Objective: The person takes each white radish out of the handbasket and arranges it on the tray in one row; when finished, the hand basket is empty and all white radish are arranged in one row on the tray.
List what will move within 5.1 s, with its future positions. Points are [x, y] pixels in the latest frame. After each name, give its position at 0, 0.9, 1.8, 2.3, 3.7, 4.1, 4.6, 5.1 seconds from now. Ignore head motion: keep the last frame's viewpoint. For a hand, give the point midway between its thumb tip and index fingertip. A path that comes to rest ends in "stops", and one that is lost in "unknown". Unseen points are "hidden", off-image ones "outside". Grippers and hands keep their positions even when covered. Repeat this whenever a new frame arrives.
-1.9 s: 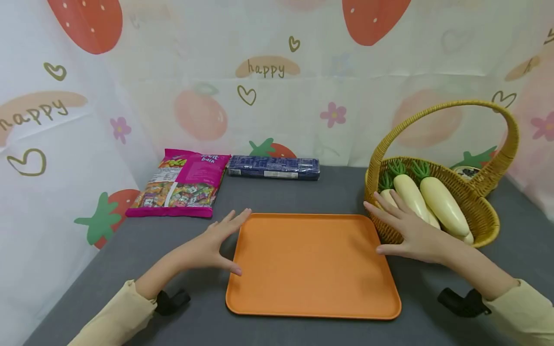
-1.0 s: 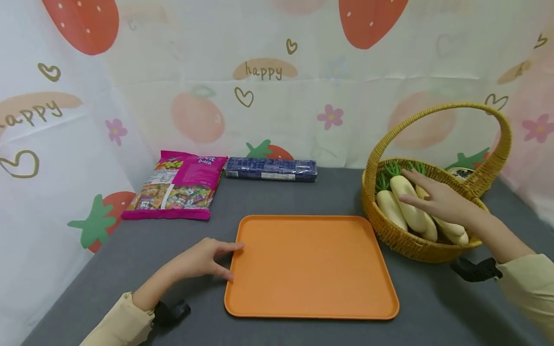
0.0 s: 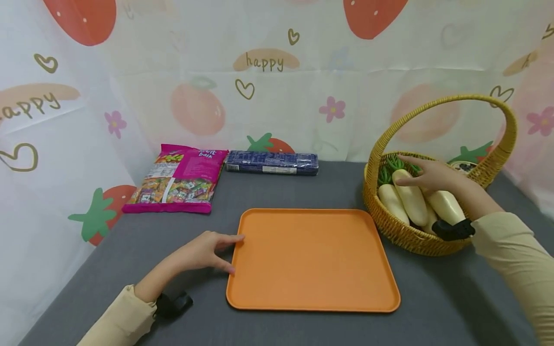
white radish with green leaves: [409, 197] [410, 198] [411, 194] [415, 187] [425, 209] [420, 221] [418, 234] [414, 248]
right hand: [385, 170] [383, 183] [384, 180] [392, 170] [407, 185] [402, 195] [399, 206] [392, 220]

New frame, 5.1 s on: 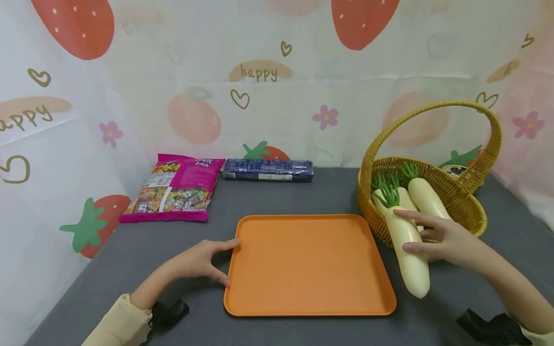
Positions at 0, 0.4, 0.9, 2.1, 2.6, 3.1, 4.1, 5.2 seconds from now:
white radish with green leaves: [407, 251] [385, 251] [356, 244] [291, 242] [282, 236] [268, 247] [261, 265] [253, 271]
right hand: [386, 223] [366, 225] [339, 219] [280, 218] [271, 212] [258, 223] [252, 240] [244, 249]

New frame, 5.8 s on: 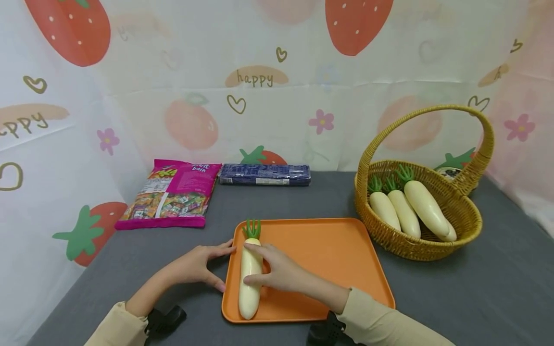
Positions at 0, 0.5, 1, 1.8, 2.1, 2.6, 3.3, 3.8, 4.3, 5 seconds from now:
right hand: [243, 254] [242, 254] [245, 246] [295, 218] [319, 207] [368, 187] [394, 167] [393, 165] [389, 170] [392, 188]

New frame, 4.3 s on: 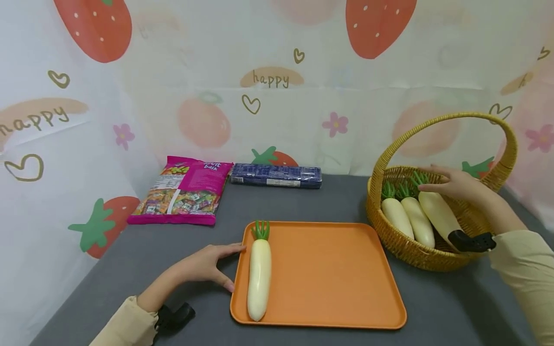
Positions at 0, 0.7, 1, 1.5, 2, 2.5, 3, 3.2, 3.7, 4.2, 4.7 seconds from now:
white radish with green leaves: [440, 215] [440, 215] [442, 217] [443, 220] [441, 217] [437, 209] [436, 211] [433, 214] [422, 228] [413, 245] [407, 257]
right hand: [404, 176] [406, 194] [405, 199] [411, 207] [411, 201] [413, 193] [417, 192] [414, 193] [404, 206] [395, 221] [388, 231]

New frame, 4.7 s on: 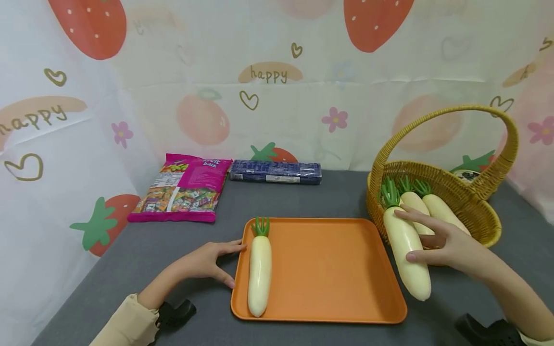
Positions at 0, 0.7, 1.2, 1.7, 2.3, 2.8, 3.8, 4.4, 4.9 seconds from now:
white radish with green leaves: [407, 253] [357, 252] [321, 248] [304, 260] [296, 268] [290, 272] stops
right hand: [387, 226] [343, 229] [311, 227] [293, 236] [285, 245] [279, 249] [277, 249] [300, 236] [337, 219]

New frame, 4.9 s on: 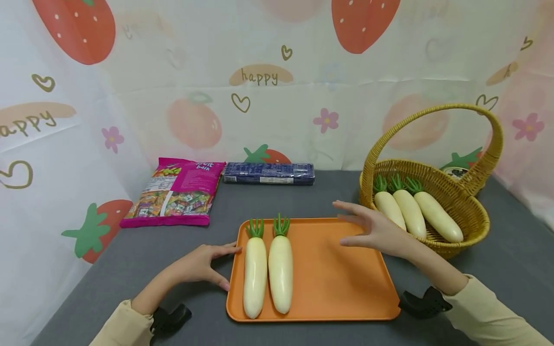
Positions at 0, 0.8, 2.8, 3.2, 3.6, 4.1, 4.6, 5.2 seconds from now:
white radish with green leaves: [438, 217] [438, 217] [438, 217] [436, 216] [433, 212] [430, 196] [427, 198] [427, 211]
right hand: [330, 218] [385, 173] [398, 192] [407, 201] [407, 197] [412, 180] [411, 177] [408, 186]

